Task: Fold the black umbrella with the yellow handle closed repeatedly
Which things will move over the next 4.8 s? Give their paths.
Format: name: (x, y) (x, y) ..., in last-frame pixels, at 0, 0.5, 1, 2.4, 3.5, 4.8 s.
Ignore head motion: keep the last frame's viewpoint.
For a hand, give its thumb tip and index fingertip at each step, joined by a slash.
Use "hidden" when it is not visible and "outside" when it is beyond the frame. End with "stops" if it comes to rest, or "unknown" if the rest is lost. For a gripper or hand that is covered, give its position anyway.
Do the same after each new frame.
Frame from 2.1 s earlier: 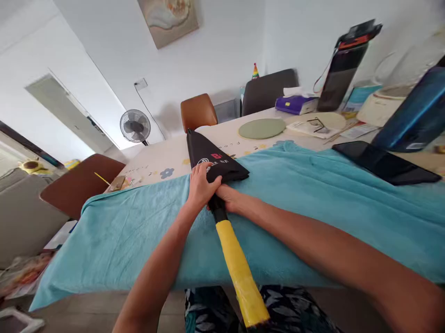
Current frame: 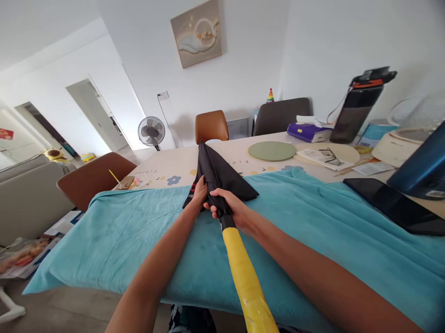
black umbrella with yellow handle: (223, 211) (215, 219) (230, 212) (213, 221) (210, 228) (214, 223)
right hand: (211, 194)/(211, 198) (204, 200)/(202, 206) (207, 199)/(209, 204) (196, 208)/(197, 210) (199, 203)/(194, 205) (198, 207)/(203, 210)

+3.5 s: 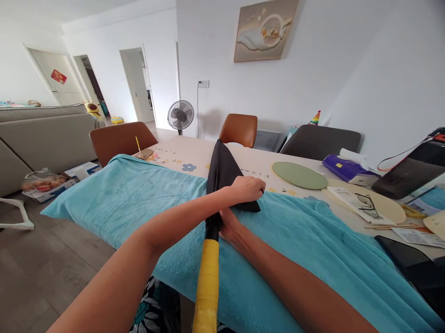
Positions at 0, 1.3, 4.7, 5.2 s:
left hand: (259, 190)/(261, 193) (172, 191)/(175, 196) (222, 185)/(220, 187) (222, 181)/(212, 181)
right hand: (210, 198)/(205, 197) (209, 200)/(212, 205) (200, 205)/(199, 207) (203, 204)/(204, 204)

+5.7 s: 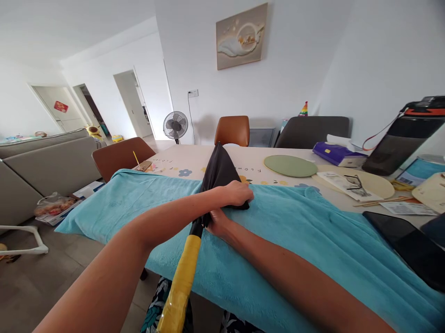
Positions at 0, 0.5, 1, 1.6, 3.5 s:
black umbrella with yellow handle: (199, 225) (200, 220) (201, 219) (202, 219) (204, 215)
left hand: (243, 198)/(249, 205) (203, 167)/(211, 167) (166, 175)/(171, 174) (191, 213)/(195, 209) (209, 176)/(222, 186)

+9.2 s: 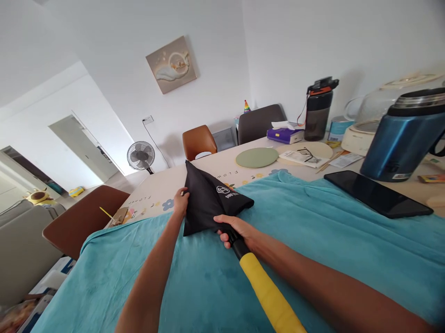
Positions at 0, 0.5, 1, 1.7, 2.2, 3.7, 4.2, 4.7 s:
black umbrella with yellow handle: (232, 236) (229, 232) (237, 229) (232, 233) (233, 238) (216, 257) (215, 250) (215, 249)
left hand: (188, 195)/(187, 190) (204, 193)/(206, 195) (207, 203)/(206, 195) (213, 228)/(212, 232) (223, 223)/(223, 225) (202, 193)/(207, 192) (203, 191)/(205, 194) (188, 193)/(190, 196)
right hand: (214, 218)/(218, 227) (216, 211)/(217, 221) (223, 205)/(223, 213) (219, 211)/(220, 219) (219, 213)/(219, 218) (204, 237)/(202, 239) stops

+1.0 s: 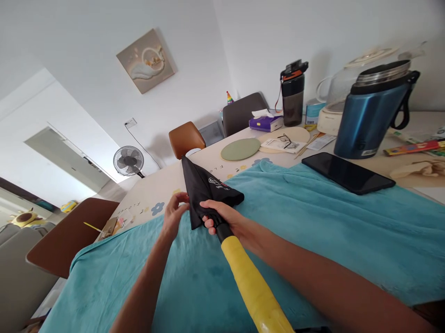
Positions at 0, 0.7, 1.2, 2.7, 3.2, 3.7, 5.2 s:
black umbrella with yellow handle: (219, 225) (216, 230) (217, 234) (202, 255) (202, 248) (203, 247) (198, 250)
left hand: (189, 203)/(188, 195) (199, 226)/(198, 230) (209, 220)/(208, 222) (186, 192)/(192, 190) (189, 191)/(191, 193) (174, 194)/(178, 197) (206, 198)/(205, 192)
right hand: (201, 204)/(203, 212) (199, 210)/(201, 218) (199, 212)/(199, 217) (185, 238)/(186, 240) (187, 236)/(188, 238) stops

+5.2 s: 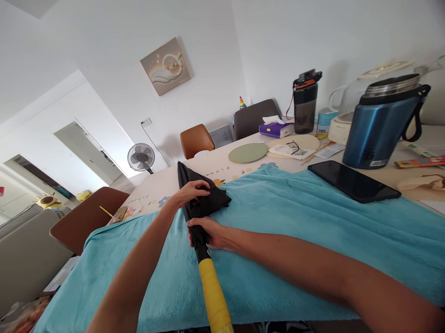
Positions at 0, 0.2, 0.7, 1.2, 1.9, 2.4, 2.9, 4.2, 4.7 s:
black umbrella with yellow handle: (199, 239) (199, 239) (201, 237) (203, 240) (205, 239) (201, 222) (205, 228) (205, 238) (205, 234)
left hand: (210, 193)/(210, 188) (208, 186)/(202, 189) (162, 202)/(166, 200) (165, 228)/(169, 225) (182, 203)/(185, 195) unknown
right hand: (189, 225)/(191, 226) (189, 225)/(190, 226) (189, 219)/(190, 225) (189, 222)/(193, 225) (191, 222)/(194, 223) (191, 205)/(189, 211) (192, 211)/(193, 213) (193, 216)/(194, 219) (192, 216)/(195, 219)

